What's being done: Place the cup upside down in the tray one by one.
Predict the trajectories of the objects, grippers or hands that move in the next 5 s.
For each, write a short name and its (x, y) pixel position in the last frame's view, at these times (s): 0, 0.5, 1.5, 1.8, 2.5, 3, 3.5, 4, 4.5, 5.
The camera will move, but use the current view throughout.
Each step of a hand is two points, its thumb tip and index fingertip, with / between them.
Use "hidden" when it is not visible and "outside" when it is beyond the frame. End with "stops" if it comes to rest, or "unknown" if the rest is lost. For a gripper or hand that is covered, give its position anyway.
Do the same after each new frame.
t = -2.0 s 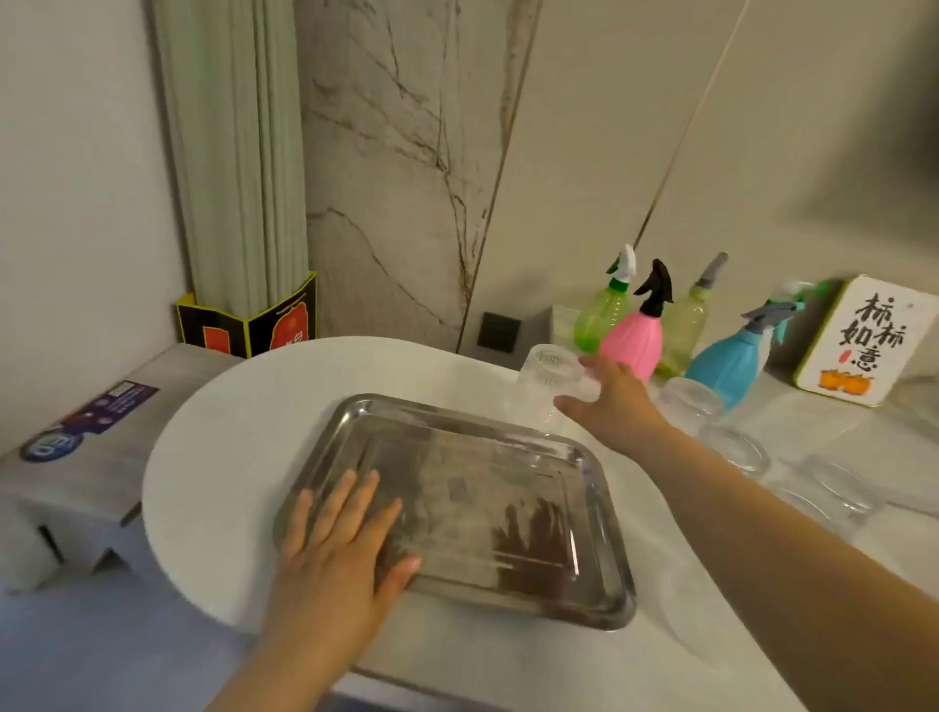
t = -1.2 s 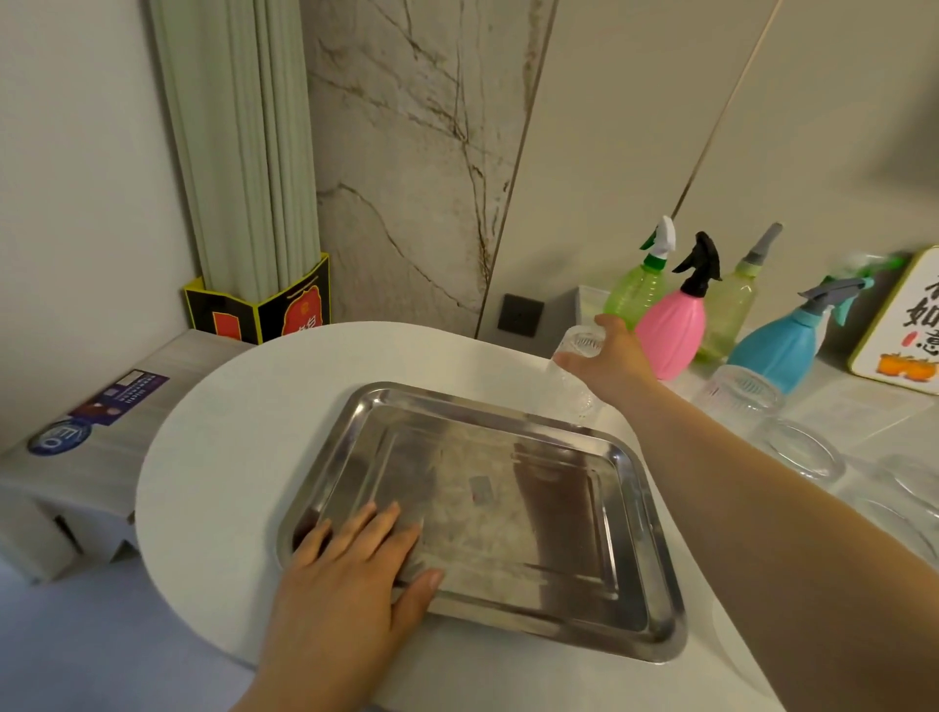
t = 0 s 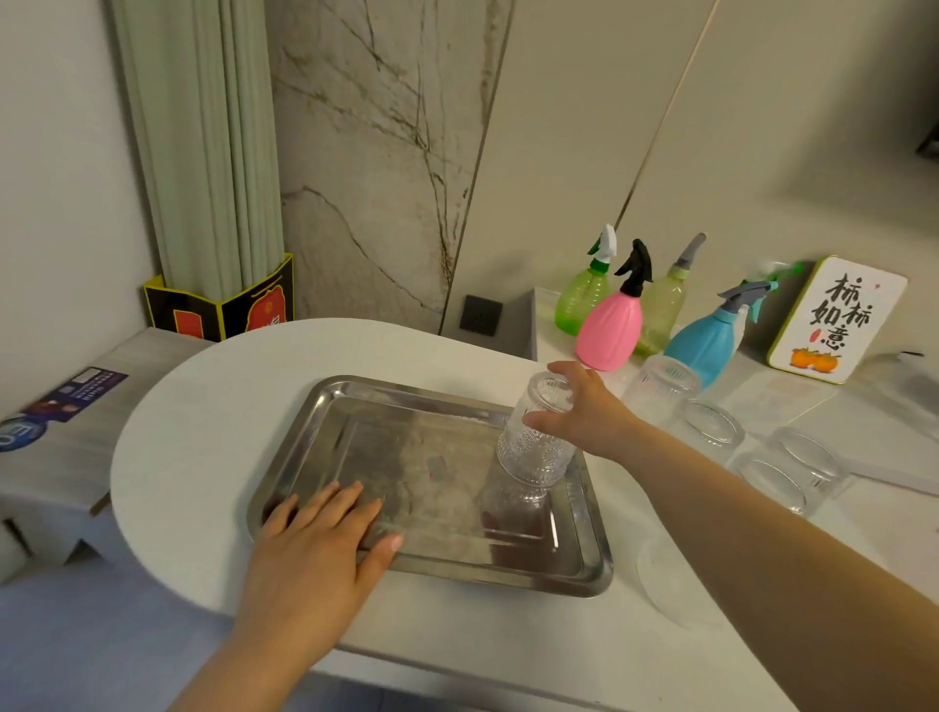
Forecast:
clear ribbed glass cup: (685, 577) (685, 577) (701, 504) (585, 478) (548, 504) stops
clear ribbed glass cup: (759, 498) (759, 498) (759, 498) (759, 498) (759, 498) (740, 518) (767, 436) (470, 356) (428, 415) (438, 408)
left hand: (400, 521)/(382, 506) (412, 534)/(374, 543) (341, 580)/(334, 489) (335, 598)/(342, 487) (406, 564)/(369, 559) (428, 583)/(385, 580) (363, 533)/(317, 466) (331, 526)/(286, 456) (335, 527)/(298, 456) (367, 565)/(366, 533)
right hand: (517, 417)/(543, 361) (659, 476)/(668, 406) (681, 517)/(690, 424) (578, 484)/(586, 387) (599, 478)/(608, 404) (716, 501)/(753, 448) (747, 433)/(769, 347) (456, 349)/(475, 270) (410, 410)/(423, 342) (491, 359)/(509, 303)

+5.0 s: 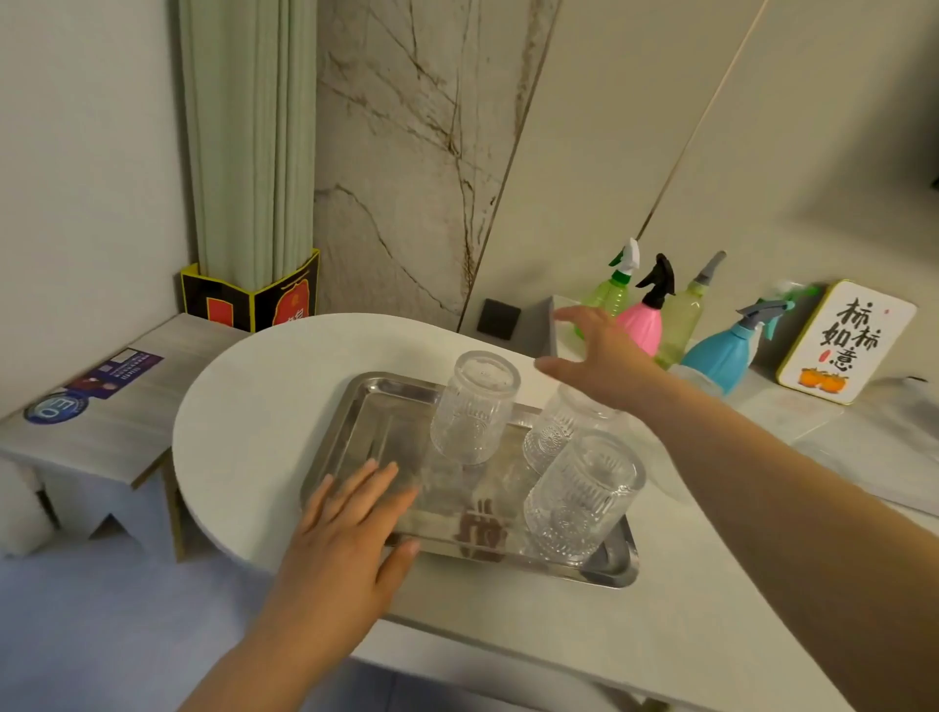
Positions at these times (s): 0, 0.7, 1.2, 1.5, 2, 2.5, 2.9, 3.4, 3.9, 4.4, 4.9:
clear ribbed glass cup: (725, 454) (725, 454) (736, 431) (679, 373) (469, 474) stops
clear ribbed glass cup: (821, 493) (821, 493) (821, 493) (821, 493) (821, 493) (821, 493) (821, 493) (801, 487) (810, 480) (597, 297) (389, 365)
left hand: (420, 540)/(410, 514) (477, 551)/(439, 545) (474, 548)/(438, 531) (407, 571)/(373, 473) (392, 531)/(369, 456) (456, 527)/(425, 517) (553, 611)/(515, 600) (557, 612)/(524, 556) (548, 620)/(518, 567) (343, 495)/(306, 437) (352, 498)/(313, 437)
right hand: (531, 358)/(548, 307) (684, 425)/(727, 396) (718, 404)/(768, 357) (665, 354)/(696, 278) (451, 462)/(466, 374) (495, 419)/(506, 360) (736, 450)/(749, 421) (770, 453)/(822, 427) (779, 456)/(817, 419) (593, 275)/(629, 213) (369, 360)/(390, 297)

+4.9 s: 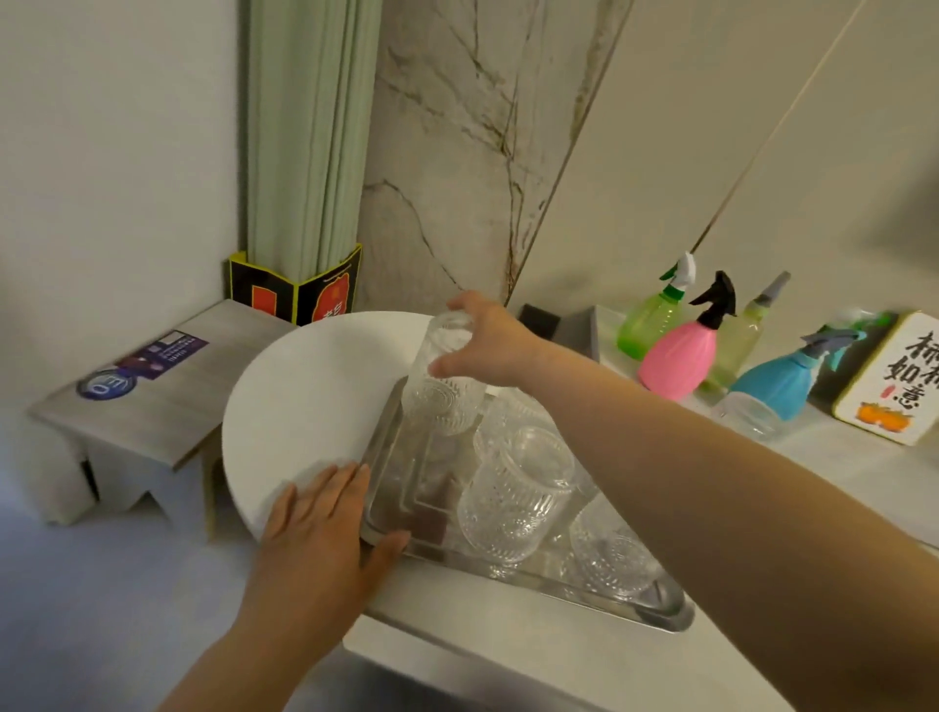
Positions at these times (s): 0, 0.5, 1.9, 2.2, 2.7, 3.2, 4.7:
clear ribbed glass cup: (446, 373) (448, 387) (457, 394) stops
clear ribbed glass cup: (741, 423) (741, 423) (741, 423) (731, 438) (730, 443) (719, 338) (427, 454)
left hand: (400, 509)/(362, 440) (410, 510)/(365, 438) (620, 626)/(562, 602) (604, 620)/(552, 586) (601, 636)/(547, 600) (403, 538)/(361, 476) (385, 543)/(353, 459)
right hand: (426, 366)/(447, 301) (427, 387)/(442, 315) (762, 427)/(795, 392) (732, 417)/(781, 388) (722, 424)/(765, 392) (725, 314)/(776, 254) (425, 452)/(435, 375)

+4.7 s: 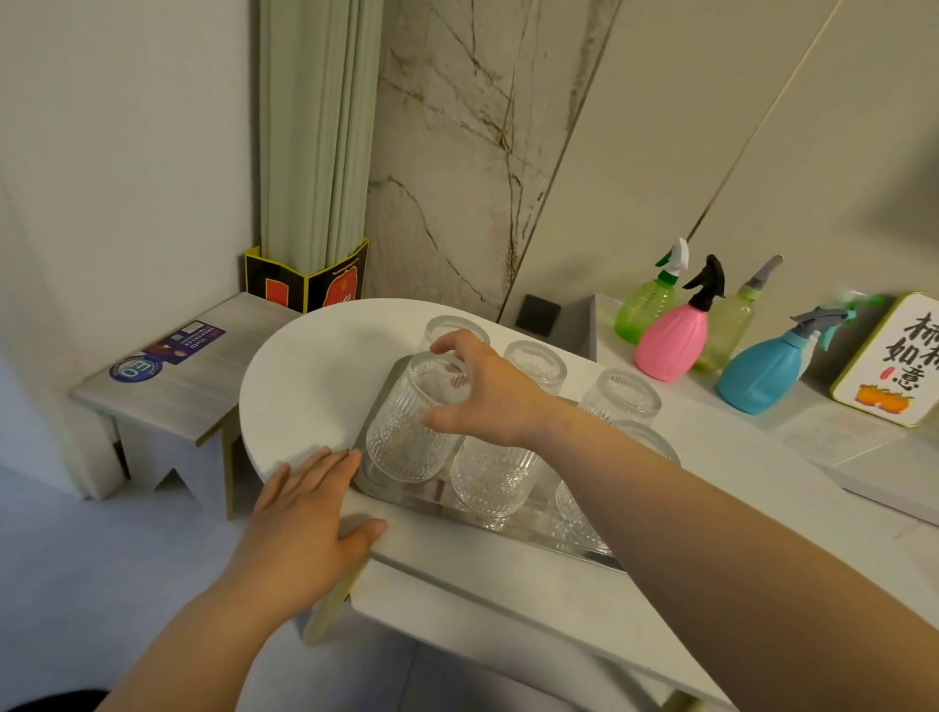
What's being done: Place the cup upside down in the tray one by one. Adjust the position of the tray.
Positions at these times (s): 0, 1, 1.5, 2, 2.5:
clear ribbed glass cup: (528, 379) (528, 379) (528, 379) (528, 379) (551, 394)
clear ribbed glass cup: (496, 467) (496, 467) (496, 467) (496, 467) (533, 463)
clear ribbed glass cup: (446, 349) (446, 349) (446, 349) (463, 366) (478, 372)
clear ribbed glass cup: (418, 417) (433, 432) (433, 432) (442, 431) (453, 441)
left hand: (382, 496)/(354, 423) (380, 485)/(358, 427) (410, 339)/(401, 345) (444, 344)/(455, 336) (454, 371)/(461, 349)
right hand: (415, 412)/(425, 346) (701, 498)/(696, 467) (644, 568)/(663, 508) (614, 562)/(663, 509) (614, 562)/(662, 509)

